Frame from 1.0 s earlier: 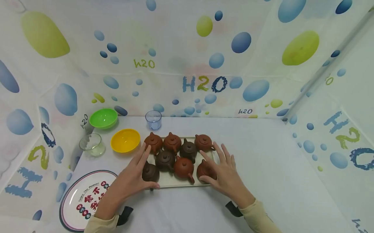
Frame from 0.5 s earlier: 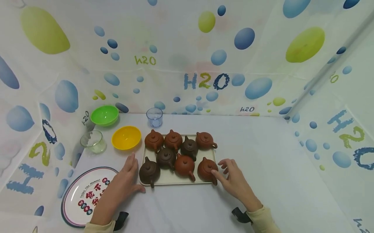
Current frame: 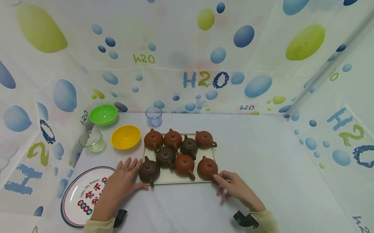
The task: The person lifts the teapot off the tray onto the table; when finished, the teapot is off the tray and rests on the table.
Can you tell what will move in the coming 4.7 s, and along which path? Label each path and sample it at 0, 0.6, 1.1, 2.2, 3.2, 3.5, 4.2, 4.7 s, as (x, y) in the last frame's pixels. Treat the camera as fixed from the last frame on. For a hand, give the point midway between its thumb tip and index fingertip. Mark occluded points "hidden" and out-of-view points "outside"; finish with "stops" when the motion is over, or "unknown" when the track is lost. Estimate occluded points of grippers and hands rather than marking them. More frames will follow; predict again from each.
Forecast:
reddish-brown clay teapot: (207, 168) (207, 168) (206, 168) (209, 169) (243, 153) (259, 140) (279, 126) (279, 125)
right hand: (209, 179) (200, 179) (203, 179) (209, 182) (244, 164) (260, 149) (279, 135) (281, 131)

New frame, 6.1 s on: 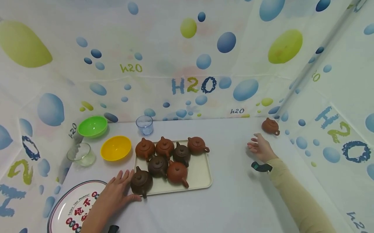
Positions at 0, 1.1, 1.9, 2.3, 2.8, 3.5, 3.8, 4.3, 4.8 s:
squat reddish-brown clay teapot: (196, 146) (196, 145) (196, 145) (196, 145) (204, 148) (232, 154) (248, 150) (275, 143) (279, 143)
right hand: (248, 137) (199, 150) (200, 151) (200, 150) (208, 155) (235, 162) (250, 158) (276, 151) (281, 150)

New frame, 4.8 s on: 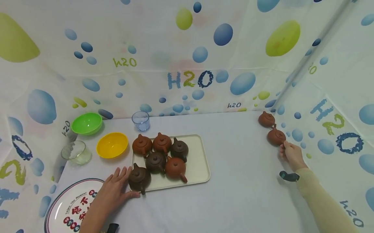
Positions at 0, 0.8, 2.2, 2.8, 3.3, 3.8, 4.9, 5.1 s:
right hand: (277, 143) (278, 142) (260, 149) (233, 155) (204, 172) (182, 179) (176, 183) (177, 183)

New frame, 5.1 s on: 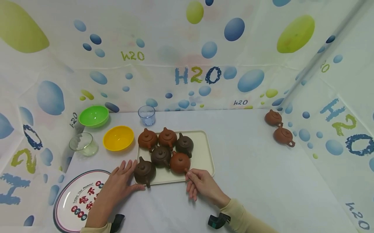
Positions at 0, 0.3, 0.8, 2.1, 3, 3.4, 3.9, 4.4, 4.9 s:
round orange-red clay teapot: (180, 163) (180, 163) (180, 163) (203, 166) (241, 151) (257, 131) (259, 117) stops
right hand: (181, 178) (182, 178) (182, 178) (208, 181) (243, 165) (256, 142) (258, 126) stops

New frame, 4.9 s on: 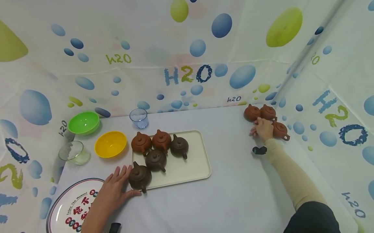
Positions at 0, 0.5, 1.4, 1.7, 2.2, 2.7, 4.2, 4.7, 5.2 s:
small dark brown clay teapot: (179, 146) (179, 146) (179, 146) (179, 146) (179, 146) (179, 145) (179, 146) (186, 151) (203, 160)
right hand: (251, 121) (252, 119) (217, 128) (202, 138) (183, 155) (178, 154) (179, 155) (185, 161) (203, 170)

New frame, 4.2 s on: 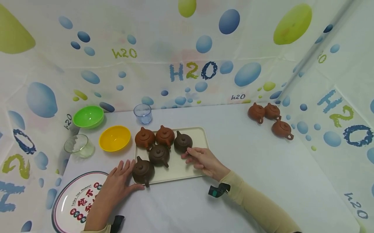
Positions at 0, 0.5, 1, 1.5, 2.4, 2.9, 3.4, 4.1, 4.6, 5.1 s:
small dark brown clay teapot: (183, 142) (190, 148) (207, 156) (231, 161) (271, 133) (268, 129) stops
right hand: (182, 152) (188, 158) (206, 167) (233, 170) (271, 139) (269, 134) (273, 134) (265, 138) (237, 146) (205, 155)

